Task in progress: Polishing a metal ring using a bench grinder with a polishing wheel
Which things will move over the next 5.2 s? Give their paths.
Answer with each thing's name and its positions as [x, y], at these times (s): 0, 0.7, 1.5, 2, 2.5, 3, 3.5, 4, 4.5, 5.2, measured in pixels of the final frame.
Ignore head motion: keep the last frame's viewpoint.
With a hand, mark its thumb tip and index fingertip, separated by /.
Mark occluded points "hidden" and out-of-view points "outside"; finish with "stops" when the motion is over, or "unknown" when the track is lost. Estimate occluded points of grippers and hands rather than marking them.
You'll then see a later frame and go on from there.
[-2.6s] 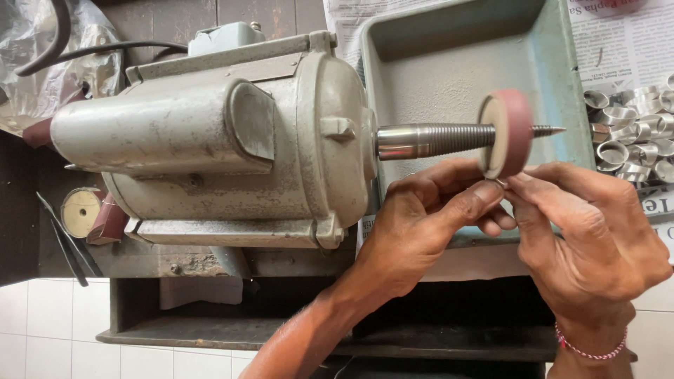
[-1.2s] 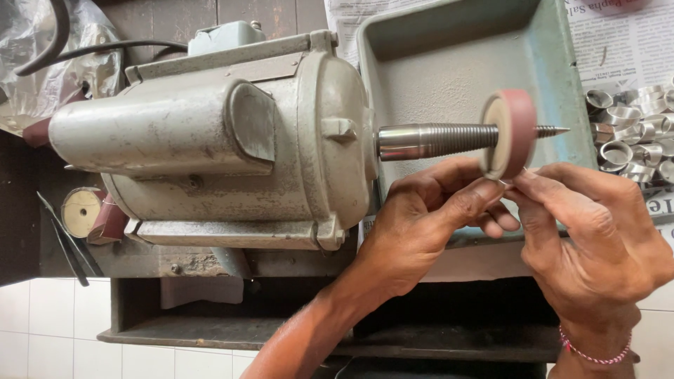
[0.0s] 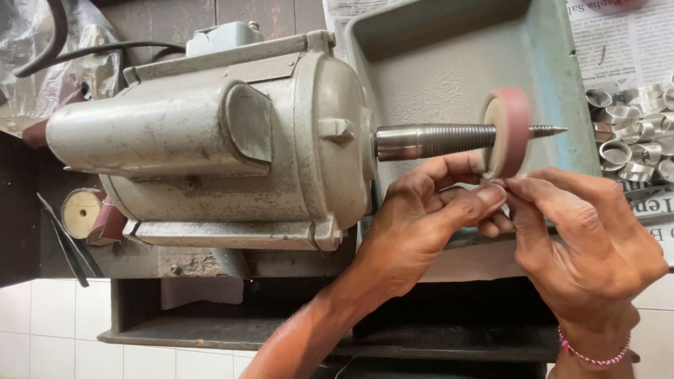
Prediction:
left hand: [496, 195]/[500, 169] [496, 190]/[504, 174] [494, 202]/[496, 179] [492, 191]/[502, 173] [491, 185]/[505, 176] [490, 193]/[488, 161] [490, 192]/[495, 169] [490, 191]/[498, 166] [487, 188]/[489, 165] [486, 189]/[492, 164]

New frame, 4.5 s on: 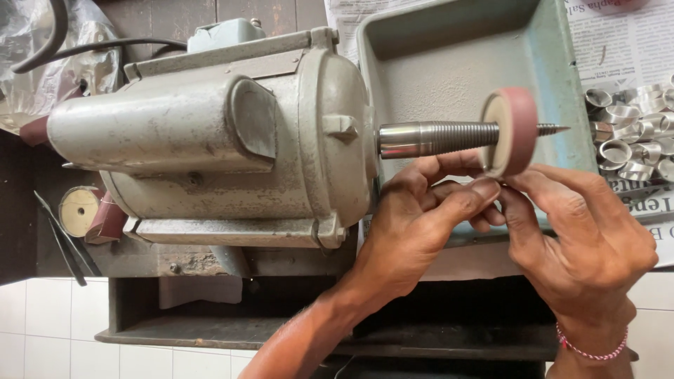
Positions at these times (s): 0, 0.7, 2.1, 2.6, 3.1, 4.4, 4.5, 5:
silver metal ring: [493, 177] [496, 178] [486, 173] [483, 165] [506, 200] [499, 194] stops
left hand: [490, 186]/[492, 163] [489, 187]/[495, 162] [481, 176]/[491, 160] [483, 174]/[496, 160] [495, 222]/[494, 186] [482, 197]/[489, 185] [483, 198]/[487, 193] [492, 206]/[481, 184]
right hand: [509, 173]/[516, 178] [514, 175]/[519, 177] [508, 176]/[520, 176] [502, 169]/[515, 164] [525, 215]/[529, 205] [513, 204]/[526, 188] [514, 199]/[529, 186] [514, 199]/[516, 185]

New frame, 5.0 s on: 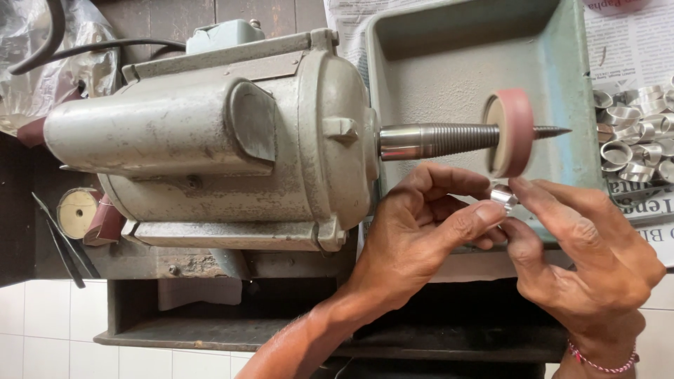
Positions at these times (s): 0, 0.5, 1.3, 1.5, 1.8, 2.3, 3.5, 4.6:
silver metal ring: [504, 198] [497, 191] [498, 195] [497, 195] [497, 191] [505, 190] [495, 178] [498, 179]
left hand: [496, 209]/[484, 187] [495, 210]/[495, 179] [498, 217]/[492, 184] [495, 215]/[492, 184] [494, 203]/[495, 180] [503, 206]/[500, 175] [501, 193]/[500, 160] [501, 190]/[511, 170]
right hand: [517, 201]/[519, 188] [514, 200]/[517, 200] [521, 209]/[514, 196] [518, 202]/[511, 199] [524, 196]/[511, 188] [535, 190]/[534, 189] [518, 172]/[523, 175] [516, 174]/[531, 175]

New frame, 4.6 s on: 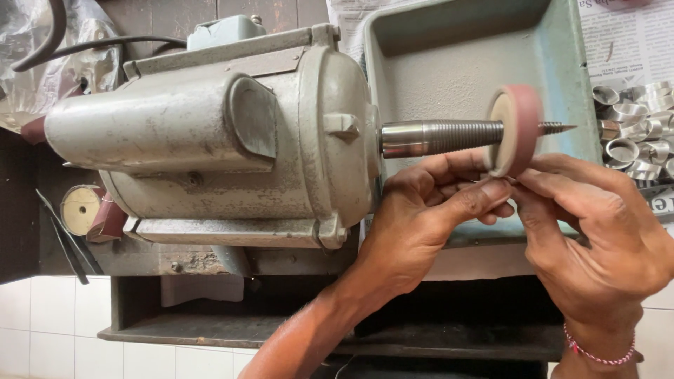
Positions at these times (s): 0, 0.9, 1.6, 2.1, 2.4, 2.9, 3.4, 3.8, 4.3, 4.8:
silver metal ring: [499, 176] [497, 175] [511, 200] [502, 189] [506, 185] [509, 181] [507, 179] [509, 188] [508, 181] [504, 177]
left hand: [502, 187]/[512, 167] [502, 185]/[507, 162] [510, 226]/[508, 184] [500, 207]/[501, 180] [502, 195]/[508, 176] [502, 185]/[516, 173] [504, 186]/[513, 173] [507, 198]/[517, 184] [499, 189]/[514, 179] [498, 183]/[510, 171]
right hand: [517, 171]/[533, 172] [519, 163]/[528, 170] [532, 209]/[536, 211] [529, 192]/[523, 192] [526, 178]/[528, 186] [520, 174]/[536, 176] [520, 170]/[533, 174] [539, 180]/[536, 182] [528, 175]/[535, 177] [522, 170]/[532, 178]

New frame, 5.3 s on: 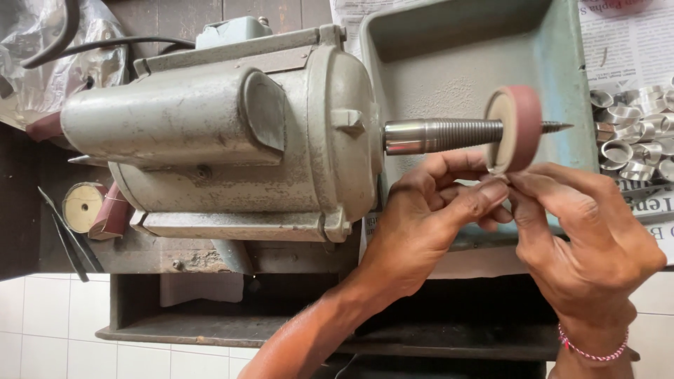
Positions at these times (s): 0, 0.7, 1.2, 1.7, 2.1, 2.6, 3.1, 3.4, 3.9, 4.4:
left hand: [499, 189]/[499, 161] [500, 184]/[506, 168] [496, 174]/[508, 166] [498, 182]/[506, 164] [497, 185]/[503, 164] [494, 179]/[490, 158] [497, 187]/[496, 168] [498, 185]/[501, 167] [498, 175]/[505, 162] [497, 181]/[498, 159]

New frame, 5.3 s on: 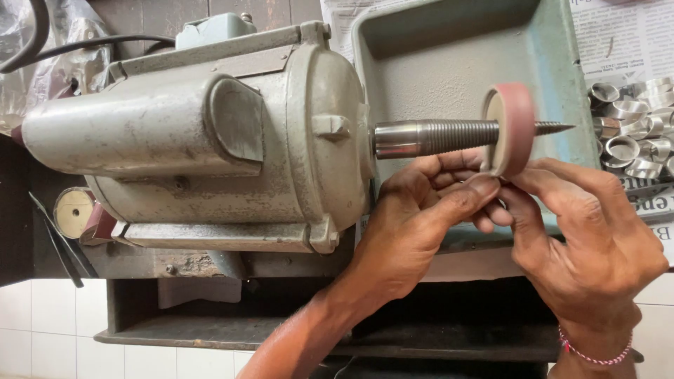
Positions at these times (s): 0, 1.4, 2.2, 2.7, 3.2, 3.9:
silver metal ring: [490, 172] [500, 205] [486, 217] [487, 208] [482, 187] [477, 178]
left hand: [489, 183]/[495, 162] [503, 235]/[493, 190] [488, 234]/[484, 200] [491, 235]/[488, 189] [482, 208]/[478, 174] [477, 197]/[473, 164]
right hand: [516, 172]/[526, 173] [518, 213]/[514, 209] [511, 230]/[510, 208] [510, 221]/[505, 212] [502, 197]/[496, 197] [500, 186]/[493, 187]

